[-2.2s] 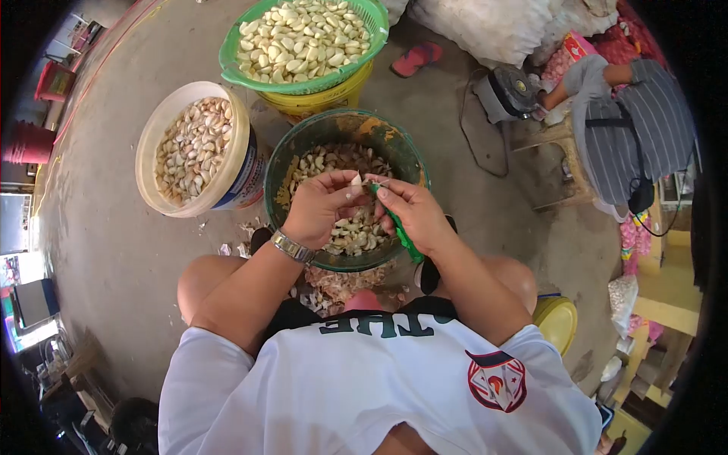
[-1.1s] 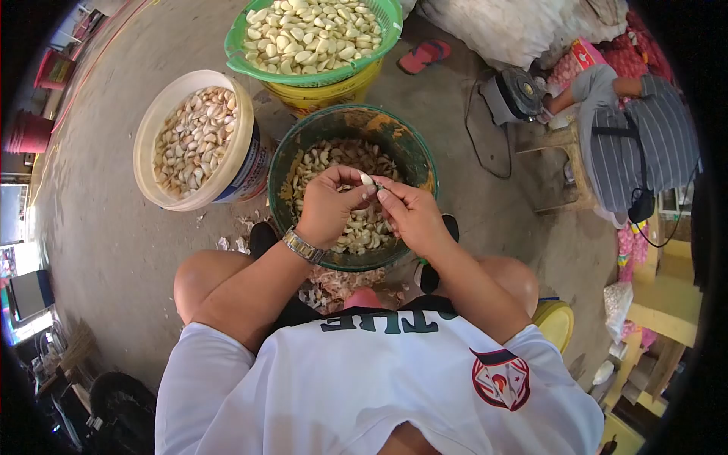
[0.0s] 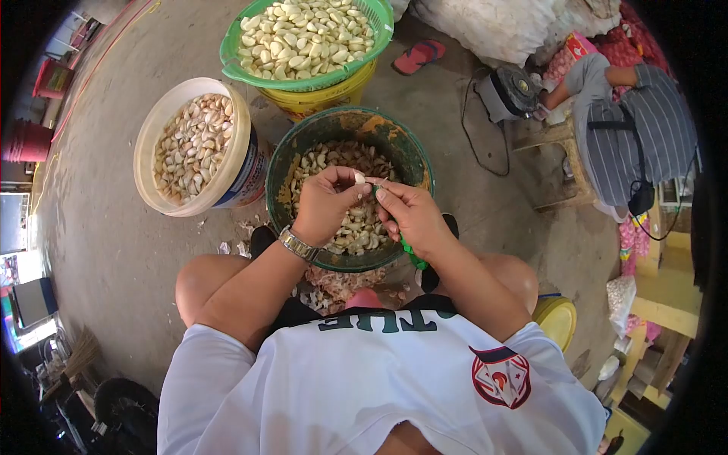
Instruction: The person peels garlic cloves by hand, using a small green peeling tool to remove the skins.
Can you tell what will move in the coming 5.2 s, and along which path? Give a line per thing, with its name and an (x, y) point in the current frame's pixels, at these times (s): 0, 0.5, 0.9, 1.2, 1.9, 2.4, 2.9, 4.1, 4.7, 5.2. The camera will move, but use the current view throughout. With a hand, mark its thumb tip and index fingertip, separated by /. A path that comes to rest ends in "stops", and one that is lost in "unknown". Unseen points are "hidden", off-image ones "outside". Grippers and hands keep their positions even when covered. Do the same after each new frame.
green peeling knife: (402, 234) (402, 229) (396, 229) (402, 235) (402, 228) (410, 219) (429, 225) (395, 224) stops
left hand: (365, 185)/(363, 178) (354, 177)/(358, 171) (364, 185)/(364, 177) (364, 187)/(364, 179) (360, 179)/(367, 178) (343, 166)/(357, 162) (314, 76)/(314, 60) (356, 184)/(356, 175) (350, 181)/(357, 170) (348, 173)/(353, 165)
right hand: (379, 193)/(365, 185) (386, 184)/(372, 175) (383, 186)/(368, 177) (382, 185)/(369, 178) (388, 182)/(374, 190) (406, 174)/(386, 172) (421, 177)/(404, 168) (376, 196)/(364, 179) (374, 187)/(360, 181) (384, 180)/(371, 169)

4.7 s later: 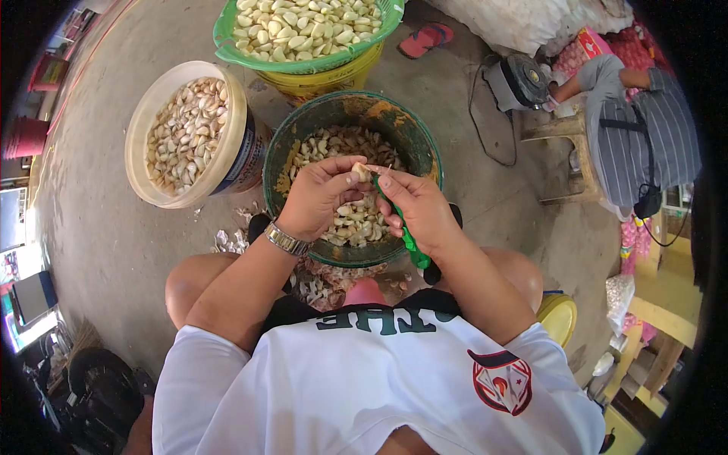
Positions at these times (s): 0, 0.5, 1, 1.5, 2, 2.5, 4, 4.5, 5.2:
green peeling knife: (400, 225) (403, 220) (399, 223) (406, 233) (412, 244) (432, 232) (406, 231) (413, 222) (416, 236)
garlic clove: (361, 172) (363, 164) (369, 168) (364, 171) (374, 179) hidden hidden hidden hidden
left hand: (356, 173)/(363, 161) (353, 165)/(359, 156) (358, 167)/(361, 163) (359, 167)/(364, 159) (362, 180)/(373, 171) (284, 43)/(272, 35) (373, 184)/(368, 181) (376, 175)/(367, 170) (377, 192)/(373, 183)
right hand: (382, 182)/(366, 174) (393, 174)/(378, 161) (381, 184)/(374, 169) (379, 190)/(371, 170) (389, 187)/(377, 170) (429, 179)/(410, 167) (389, 191)/(385, 162) (394, 178)/(381, 157) (399, 193)/(382, 178)

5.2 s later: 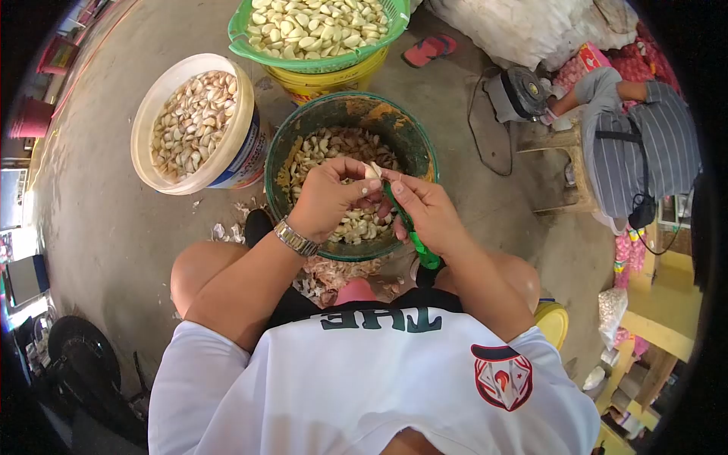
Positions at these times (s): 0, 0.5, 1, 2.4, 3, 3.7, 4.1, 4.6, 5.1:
green peeling knife: (409, 227) (409, 225) (411, 215) (414, 226) (421, 220) (444, 211) (452, 211) (460, 216) (368, 300)
garlic clove: (372, 174) (367, 167) (371, 160) (380, 165) (364, 160) hidden hidden hidden hidden
left hand: (375, 183)/(371, 175) (371, 173)/(362, 167) (368, 165)/(376, 156) (373, 165)/(378, 159) (353, 150)/(363, 148) (350, 40)/(337, 34) (366, 187)/(368, 182) (389, 181)/(388, 183) (334, 295)/(342, 288)
right hand: (395, 184)/(380, 171) (383, 180)/(372, 175) (401, 166)/(388, 177) (397, 170)/(387, 182) (410, 169)/(401, 192) (442, 157)/(426, 172) (448, 158)/(434, 174) (461, 161)/(449, 182) (372, 310)/(377, 300)

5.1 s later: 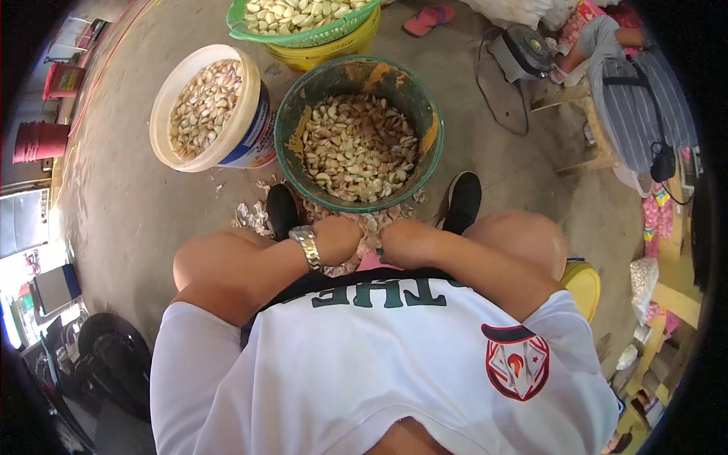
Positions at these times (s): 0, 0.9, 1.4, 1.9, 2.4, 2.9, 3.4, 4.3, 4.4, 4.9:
green peeling knife: (381, 250) (409, 135) (404, 146) (397, 148) (401, 147) (394, 147) (386, 132) (363, 204) (382, 152) (391, 142)
garlic clove: hidden (374, 129) (358, 108) (355, 109) (360, 110) (355, 104) (356, 111) (351, 127) (358, 130) (365, 143)
left hand: (347, 249)/(357, 242) (376, 132)/(374, 132) (362, 113)/(358, 111) (357, 115)/(357, 110) (353, 105)/(361, 103) (347, 103)/(352, 100) (352, 109)/(360, 101) (341, 123)/(344, 112) (348, 130)/(351, 117) (355, 147)/(357, 137)
right hand: (385, 260)/(391, 251) (402, 125)/(393, 121) (379, 115)/(366, 109) (374, 111)/(364, 112) (382, 106)/(371, 102) (375, 110)/(363, 105) (374, 120)/(368, 113) (368, 211)/(350, 192) (379, 163)/(366, 146) (386, 138)/(377, 127)

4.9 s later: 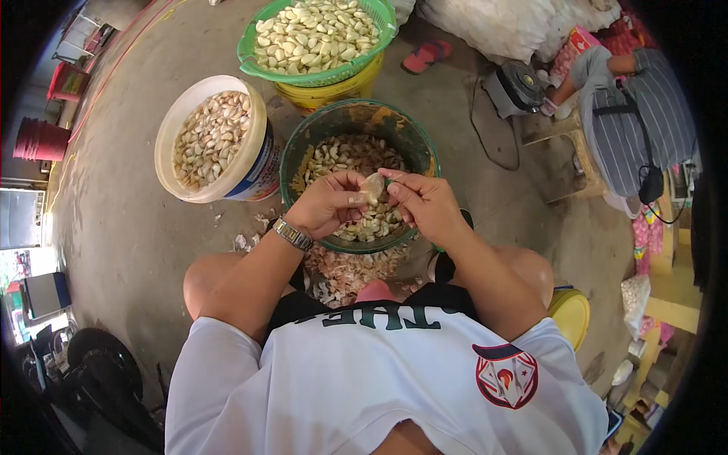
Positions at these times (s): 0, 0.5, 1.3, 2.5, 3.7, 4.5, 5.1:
green peeling knife: (395, 193) (421, 224) (449, 261) (406, 227) (384, 183) (398, 205) (403, 203)
garlic clove: (371, 193) (334, 118) hidden hidden hidden hidden hidden
garlic clove: hidden hidden hidden (358, 181) (361, 163) (364, 161) (367, 165)
left hand: (362, 197)/(364, 187) (332, 117)/(333, 111) (347, 201)/(351, 170) (358, 185)/(358, 179) (361, 168)/(359, 162) stops
right hand: (392, 190)/(382, 178) (378, 283)/(378, 273) (395, 273)/(394, 273) (382, 192)/(369, 177) (371, 180)/(368, 163) (382, 166)/(370, 162) (388, 159)/(373, 163)

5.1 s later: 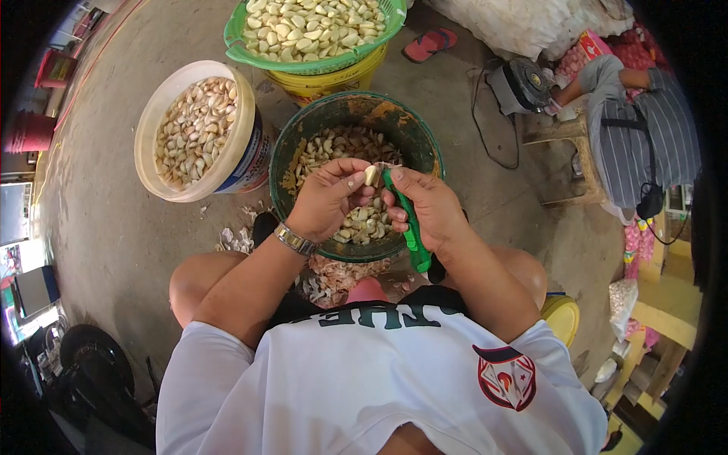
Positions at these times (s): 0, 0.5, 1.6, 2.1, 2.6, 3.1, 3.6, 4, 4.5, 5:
green peeling knife: (409, 222) (407, 224) (447, 215) (428, 221) (412, 226) (398, 230) (379, 196) (385, 205) (386, 202) (398, 222)
garlic clove: hidden hidden hidden hidden (378, 181) (361, 178) (353, 173) (351, 170) (353, 170) (360, 173)
left hand: (362, 176)/(367, 168) (355, 168)/(369, 163) (371, 182)/(385, 166) (370, 128)/(373, 120) (378, 182)/(377, 181) (357, 185)/(362, 177) (357, 180)/(355, 176) (355, 177)/(354, 172) (354, 175)/(361, 164) (359, 181)/(359, 170)
right hand: (397, 172)/(377, 174) (393, 178)/(375, 175) (454, 167)/(425, 160) (370, 290)/(369, 287) (379, 264)/(369, 254) (380, 201)/(369, 183) (369, 188)/(365, 165) (370, 190)/(360, 175) (373, 183)/(361, 173) (378, 180)/(364, 168)

